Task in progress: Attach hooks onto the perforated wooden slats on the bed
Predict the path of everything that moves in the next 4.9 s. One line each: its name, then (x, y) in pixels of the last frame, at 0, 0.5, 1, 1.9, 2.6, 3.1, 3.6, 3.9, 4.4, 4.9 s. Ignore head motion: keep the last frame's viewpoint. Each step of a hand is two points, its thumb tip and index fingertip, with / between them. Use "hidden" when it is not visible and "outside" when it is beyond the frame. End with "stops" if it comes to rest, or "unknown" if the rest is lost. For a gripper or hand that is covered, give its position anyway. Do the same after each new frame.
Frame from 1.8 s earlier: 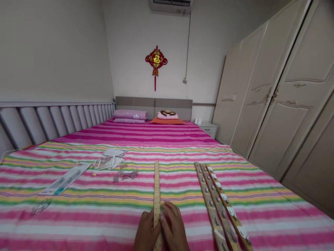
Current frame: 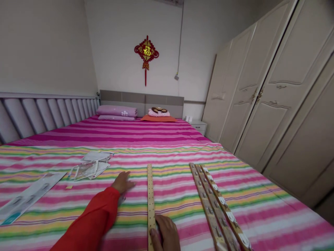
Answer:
clear adhesive hook: hidden hidden (109, 221) (108, 229) (143, 250) outside outside outside outside outside
right hand: (153, 230)/(154, 216) (154, 231)/(153, 218) (154, 230)/(153, 219) (158, 237)/(155, 225) outside outside outside (159, 250)/(162, 245) (155, 243)/(158, 241) (156, 243)/(157, 242)

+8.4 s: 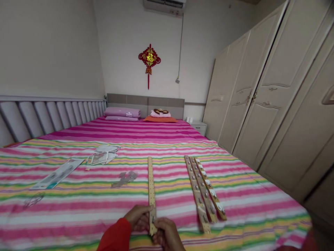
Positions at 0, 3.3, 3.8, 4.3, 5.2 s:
clear adhesive hook: hidden (118, 185) (118, 187) (134, 199) (159, 213)
left hand: (155, 203)/(152, 219) (115, 184)/(114, 184) (111, 189)/(110, 189) (131, 199)/(129, 197) (157, 217)/(156, 215)

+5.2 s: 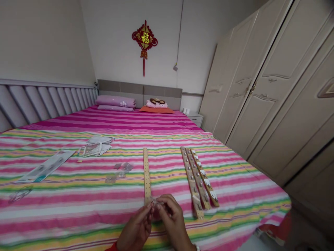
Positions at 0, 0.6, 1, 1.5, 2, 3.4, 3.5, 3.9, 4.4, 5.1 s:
clear adhesive hook: (154, 204) (155, 211) (153, 210) (148, 191) (148, 190) (147, 193) stops
left hand: (153, 206)/(152, 205) (153, 213)/(151, 216) (153, 213)/(150, 217) (149, 190)/(147, 192) (149, 188)/(145, 193) (148, 192)/(142, 194) (148, 189)/(143, 194) (153, 185)/(144, 191) (153, 186)/(145, 191) unknown
right hand: (159, 204)/(155, 203) (158, 201)/(156, 206) (156, 202)/(156, 206) (150, 183)/(151, 186) (150, 183)/(151, 185) (149, 194)/(152, 184) (150, 195)/(153, 184) (149, 195)/(152, 184) (144, 196)/(150, 185) (151, 194)/(152, 184)

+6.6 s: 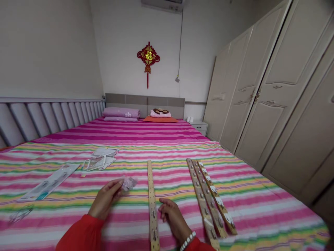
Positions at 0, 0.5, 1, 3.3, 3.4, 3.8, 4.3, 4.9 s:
clear adhesive hook: (126, 184) (151, 195) (153, 195) (152, 199) stops
left hand: (125, 182)/(123, 182) (152, 190)/(150, 192) (154, 189)/(151, 191) (156, 191)/(147, 193) (157, 191)/(147, 193) (153, 192)/(146, 193) unknown
right hand: (163, 209)/(160, 200) (158, 197)/(159, 198) (155, 197)/(157, 198) (150, 202)/(157, 197) (151, 202)/(157, 197) (155, 202)/(158, 196) (157, 200)/(158, 197) (159, 200)/(158, 196)

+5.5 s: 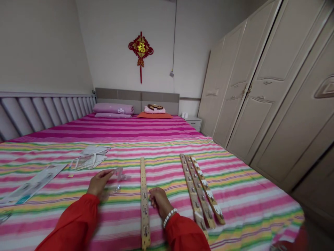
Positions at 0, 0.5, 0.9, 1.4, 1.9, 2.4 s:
clear adhesive hook: (118, 172) (114, 175) (114, 177) (130, 183) (145, 186) (149, 184)
left hand: (116, 172)/(114, 172) (113, 173)/(110, 173) (114, 173)/(109, 176) (125, 182)/(126, 180) (142, 189)/(141, 188) (147, 187)/(145, 188)
right hand: (152, 197)/(151, 193) (152, 197)/(150, 193) (152, 195)/(151, 192) (152, 190)/(152, 191) (149, 185)/(149, 187) (152, 182)/(153, 184)

